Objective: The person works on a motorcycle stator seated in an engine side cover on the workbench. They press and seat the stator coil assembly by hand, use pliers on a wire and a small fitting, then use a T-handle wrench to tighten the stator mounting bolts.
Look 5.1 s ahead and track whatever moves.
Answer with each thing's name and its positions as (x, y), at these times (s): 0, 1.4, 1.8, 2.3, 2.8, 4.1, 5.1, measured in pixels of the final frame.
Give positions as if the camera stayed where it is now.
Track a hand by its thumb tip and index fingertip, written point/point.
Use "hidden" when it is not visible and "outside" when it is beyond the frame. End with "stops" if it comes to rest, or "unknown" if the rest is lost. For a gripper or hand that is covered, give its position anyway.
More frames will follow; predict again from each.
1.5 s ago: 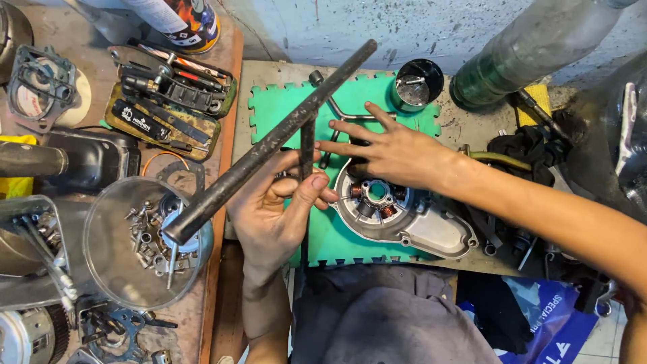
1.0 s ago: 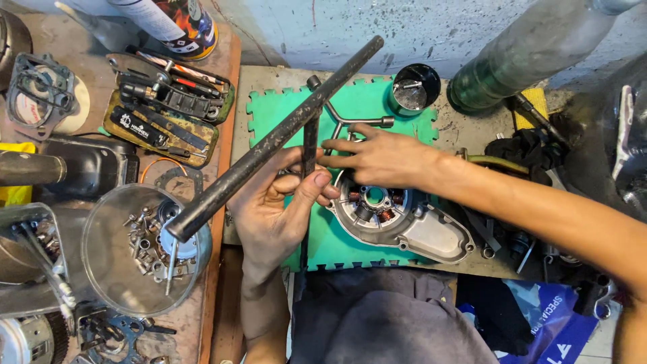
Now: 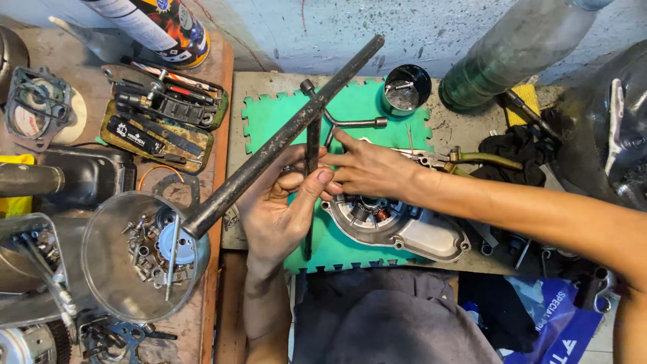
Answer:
black T-handle wrench: (313, 111) (322, 130) (329, 130) (327, 135) (278, 104) (388, 41) (378, 25)
left hand: (325, 175)/(314, 147) (330, 180)/(328, 170) (336, 178)/(331, 163) (338, 180)/(333, 167) (312, 161)/(310, 142) (402, 103)/(399, 66) (389, 100)/(369, 56)
right hand: (353, 185)/(347, 182) (375, 171)/(378, 170) (360, 178)/(361, 176) (385, 172)/(390, 171) (435, 127)/(430, 125) (387, 150)/(385, 126) (375, 141)/(382, 120)

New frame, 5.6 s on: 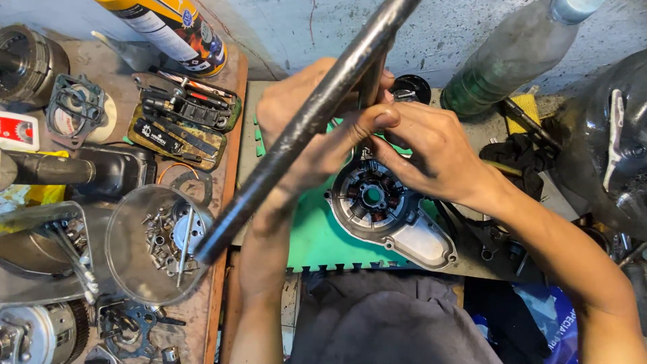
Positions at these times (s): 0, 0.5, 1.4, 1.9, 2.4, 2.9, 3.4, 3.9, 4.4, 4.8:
black T-handle wrench: (377, 45) (360, 19) (398, 50) (382, 24) (396, 49) (405, 91) (355, 127) (348, 120) (344, 123) (399, 109)
silver engine side cover with stator: (386, 210) (386, 210) (386, 210) (386, 210) (386, 210) (386, 210) (400, 223) (398, 226) (395, 210) (387, 217)
left hand: (385, 107)/(372, 62) (371, 110)/(375, 75) (395, 117)/(398, 77) (373, 105)/(384, 85) (389, 133)/(389, 131) (420, 130)/(428, 135) (471, 181)/(341, 43) (445, 190)/(350, 61) (436, 144)/(345, 73) (504, 111)/(402, 54)
right hand: (376, 145)/(376, 122) (369, 137)/(369, 110) (379, 135)/(377, 118) (419, 111)/(419, 89) unknown

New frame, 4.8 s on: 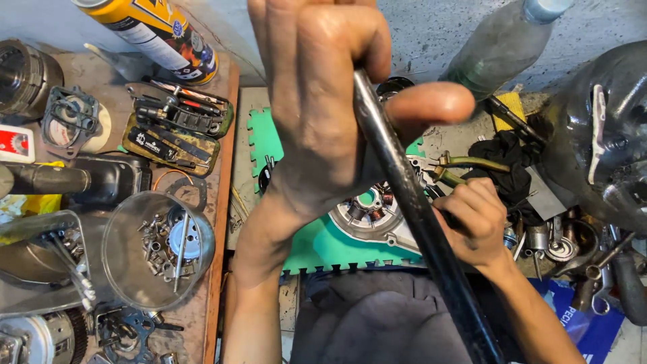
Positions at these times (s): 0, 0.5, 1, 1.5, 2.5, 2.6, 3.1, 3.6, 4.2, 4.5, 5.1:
black T-handle wrench: (369, 106) (392, 122) (355, 116) (370, 95) (395, 34) (402, 21) (401, 35) (408, 31) (400, 30) (423, 27) (410, 32)
left hand: (468, 103)/(367, 52) (473, 140)/(405, 59) (402, 176)/(414, 65) (461, 114)/(388, 50) (378, 103)/(398, 62) (381, 97)/(408, 69) (396, 118)/(389, 79) (380, 99)/(408, 82) (410, 118)/(411, 71) (388, 92)/(417, 75) (400, 116)/(387, 70)
right hand: (428, 208)/(438, 205) (422, 210)/(431, 206) (416, 207)/(428, 209) (423, 197)/(426, 184) (374, 136)/(370, 113) (380, 132)/(377, 117) (374, 150)/(387, 137) (375, 146)/(367, 137) (371, 152)/(368, 127) (376, 151)/(365, 138) (372, 151)/(377, 132)

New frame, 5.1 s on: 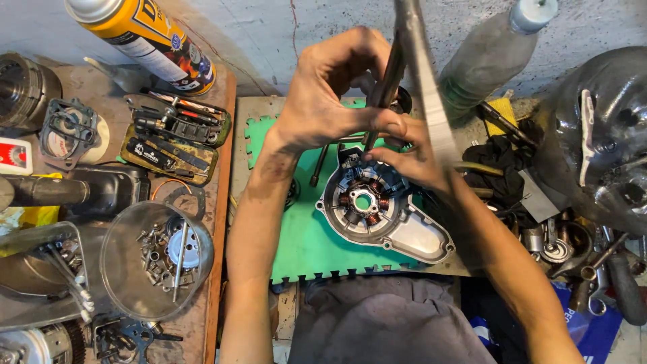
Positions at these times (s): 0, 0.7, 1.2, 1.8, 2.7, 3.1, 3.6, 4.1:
black T-handle wrench: (402, 42) (372, 9) (390, 27) (406, 57) (415, 60) (411, 64) (413, 63) (436, 80)
left hand: (394, 123)/(380, 79) (356, 68)/(374, 92) (368, 90)/(380, 115) (367, 80)/(390, 108) (386, 98)/(396, 120) (390, 117)/(397, 137) (385, 109)/(399, 131) (406, 131)/(402, 142)
right hand: (369, 157)/(373, 139) (499, 19)/(504, 16) (445, 22)/(450, 15) (456, 104)/(460, 95) (418, 95)/(421, 77) (414, 114)/(415, 92) (488, 235)/(473, 224) outside

